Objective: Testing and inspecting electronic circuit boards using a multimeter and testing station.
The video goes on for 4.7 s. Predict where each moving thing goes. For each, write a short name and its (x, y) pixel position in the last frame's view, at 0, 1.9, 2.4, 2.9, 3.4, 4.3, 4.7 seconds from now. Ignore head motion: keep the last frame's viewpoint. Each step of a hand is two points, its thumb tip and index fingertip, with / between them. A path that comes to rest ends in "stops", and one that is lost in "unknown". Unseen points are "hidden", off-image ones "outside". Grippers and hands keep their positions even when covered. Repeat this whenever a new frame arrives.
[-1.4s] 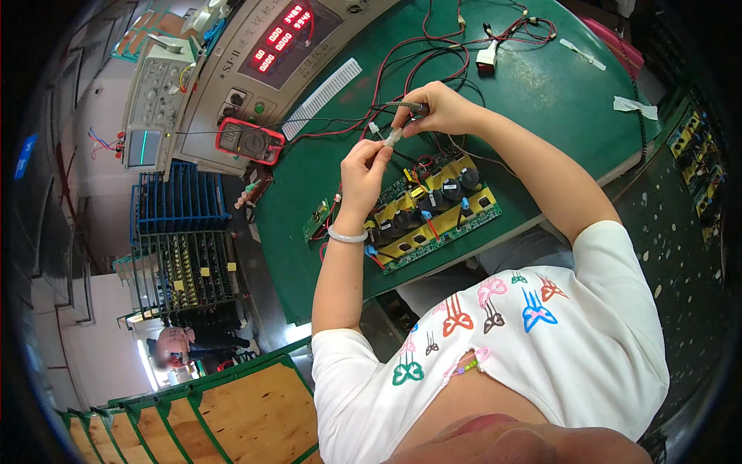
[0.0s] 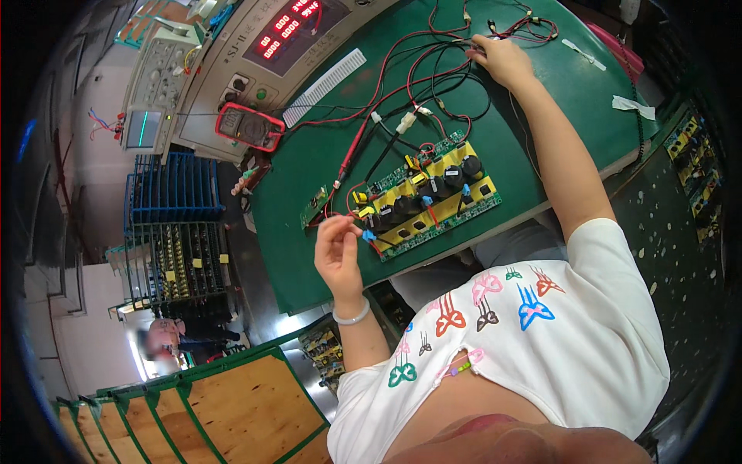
gray test probe with yellow ground lead: (475, 49) (441, 244) (442, 244) (444, 248) (442, 245) (457, 239) (456, 240)
left hand: (354, 232)/(349, 219) (396, 259)/(390, 258) (398, 257)/(395, 256) stops
right hand: (466, 53)/(473, 42) (427, 253)/(426, 243) (427, 250)/(428, 240) (428, 250)/(431, 245) (432, 248)/(435, 243) (442, 237)/(449, 236) (441, 237)/(447, 236)

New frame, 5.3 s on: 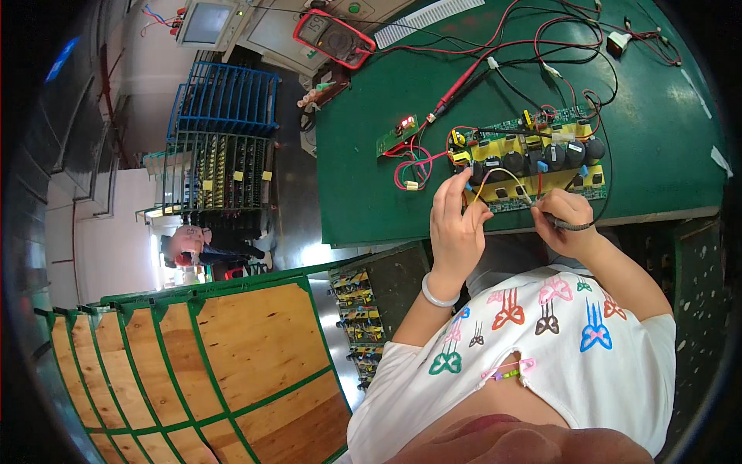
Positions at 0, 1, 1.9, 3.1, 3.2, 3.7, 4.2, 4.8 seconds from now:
gray test probe with yellow ground lead: (552, 219) (521, 97) (521, 96) (513, 105) (513, 106) (513, 104) (601, 76) (608, 37)
left hand: (486, 211)/(480, 210) (486, 213)/(479, 211) (487, 213)/(481, 210) (487, 212)/(481, 209) (487, 212)/(482, 209) (488, 210)/(481, 206) (499, 209)/(494, 205) (645, 204)/(650, 191)
right hand: (535, 209)/(543, 210) (511, 106)/(523, 107) (511, 106)/(524, 107) (496, 119)/(502, 119) (498, 120)/(505, 122) (497, 120)/(504, 120) (583, 55)/(576, 64) (601, 42)/(608, 28)

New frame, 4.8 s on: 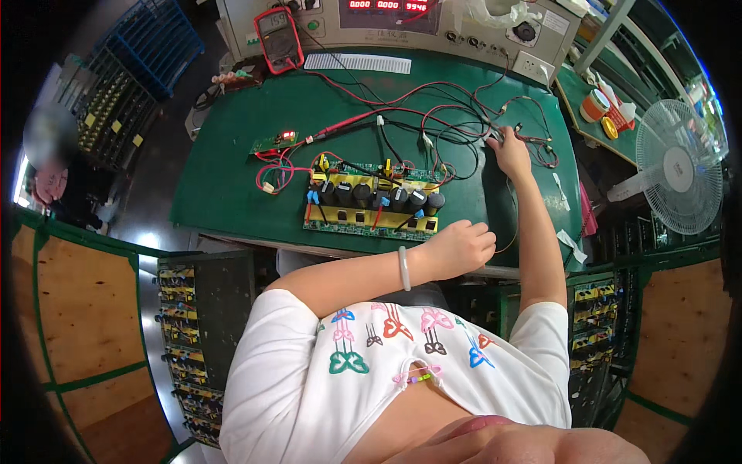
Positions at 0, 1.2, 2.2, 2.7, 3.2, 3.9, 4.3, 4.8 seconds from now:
green circuit board with yellow heatsinks: (373, 200) (373, 200) (373, 200) (373, 200) (373, 200) (368, 208) (415, 199) (603, 377)
gray test probe with yellow ground lead: (495, 135) (514, 154) stops
left hand: (475, 257)/(482, 248) (326, 163)/(316, 167) (273, 179)/(276, 169) (286, 211)/(290, 197) (271, 237)/(274, 224) (304, 278)/(310, 271) (315, 291)/(326, 286) (345, 293)/(357, 292)
right hand: (487, 136)/(501, 130) (391, 154)/(389, 144) (427, 186)/(429, 179) (416, 171)/(415, 163) (429, 150)/(430, 123) (395, 222)/(394, 197) (450, 274)/(429, 241) (588, 390)/(593, 399)

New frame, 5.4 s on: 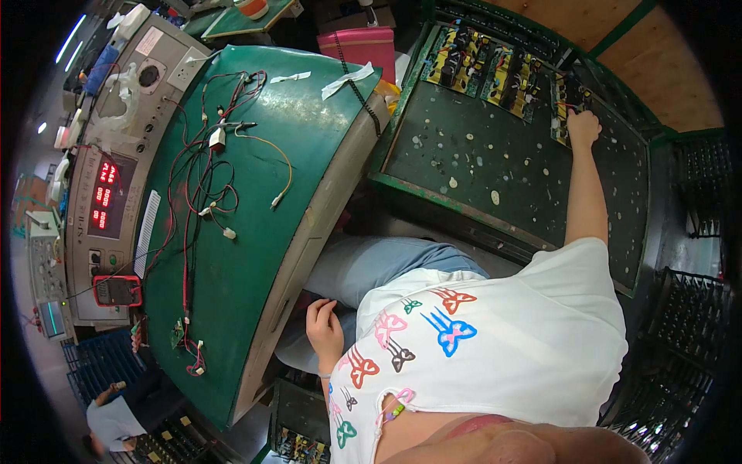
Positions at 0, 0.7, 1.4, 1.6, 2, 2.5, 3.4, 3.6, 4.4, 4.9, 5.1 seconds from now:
green circuit board with yellow heatsinks: (570, 107) hidden hidden hidden hidden hidden (517, 129) (517, 129) hidden hidden hidden
green circuit board with yellow heatsinks: hidden hidden (411, 461) (406, 463) (412, 457) (372, 459) (242, 269) (245, 254) stops
left hand: (330, 312)/(332, 303) (327, 330)/(323, 321) (386, 427)/(378, 438) (408, 442)/(408, 455) (418, 440)/(427, 448) (380, 457)/(379, 462) (237, 292)/(226, 281) (239, 275)/(228, 260) (383, 448)/(381, 457) (452, 451)/(462, 452) (462, 450)/(473, 451)
right hand: (570, 109)/(584, 116) (534, 54)/(543, 42) (370, 167)/(372, 176) (375, 140)/(371, 151) (363, 155)/(360, 166) (350, 189)/(350, 199) (345, 262)/(344, 258) (345, 261)/(345, 258) (360, 168)/(346, 174) (350, 125)/(335, 135) (349, 121)/(334, 133)

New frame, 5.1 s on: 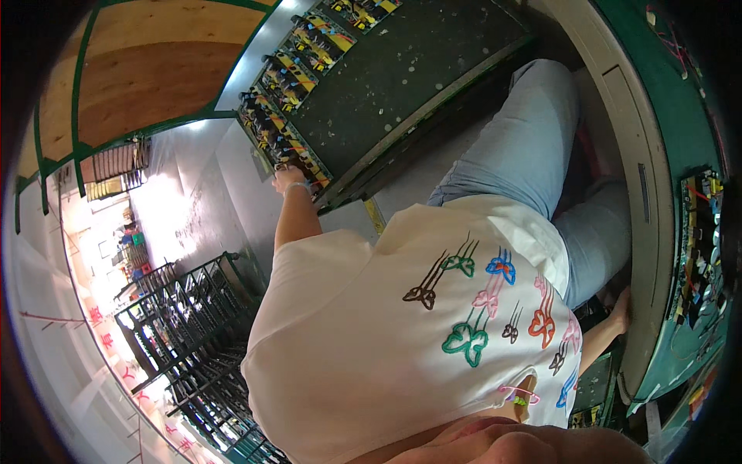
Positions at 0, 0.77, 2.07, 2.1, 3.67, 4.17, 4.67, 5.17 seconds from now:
green circuit board with yellow heatsinks: (282, 145) (287, 144) hidden hidden (686, 113) stops
left hand: (292, 163)/(283, 172) (289, 148)/(287, 160) (637, 26)/(649, 26) (640, 27)/(652, 27) unknown
right hand: (640, 313)/(646, 294) (627, 309)/(636, 289) (625, 303)/(635, 286) (625, 303)/(635, 286) (629, 319)/(647, 300) stops

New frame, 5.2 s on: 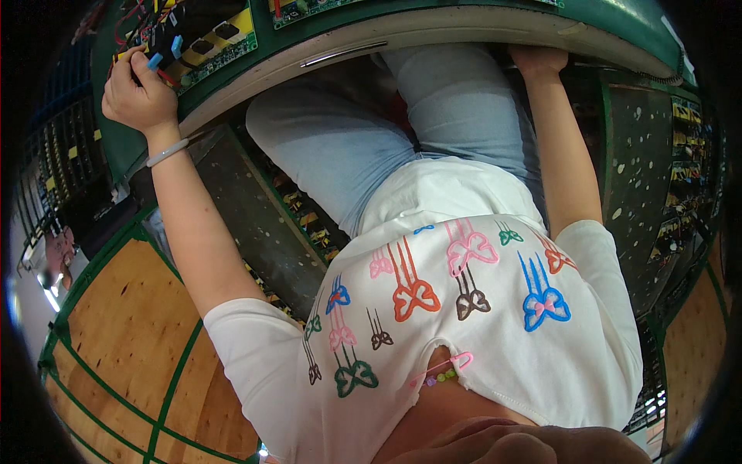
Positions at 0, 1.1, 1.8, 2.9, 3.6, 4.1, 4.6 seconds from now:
green circuit board with yellow heatsinks: (336, 6) (336, 6) (336, 6) (336, 6) outside outside outside
left hand: (139, 51)/(143, 47) (139, 51)/(143, 48) (139, 51)/(142, 48) (158, 47)/(154, 46) (161, 43)/(160, 45) (164, 41)/(162, 44) (169, 43)/(164, 46)
right hand: (570, 27)/outside (569, 26)/outside (564, 27)/outside (536, 50)/(525, 55) outside outside outside

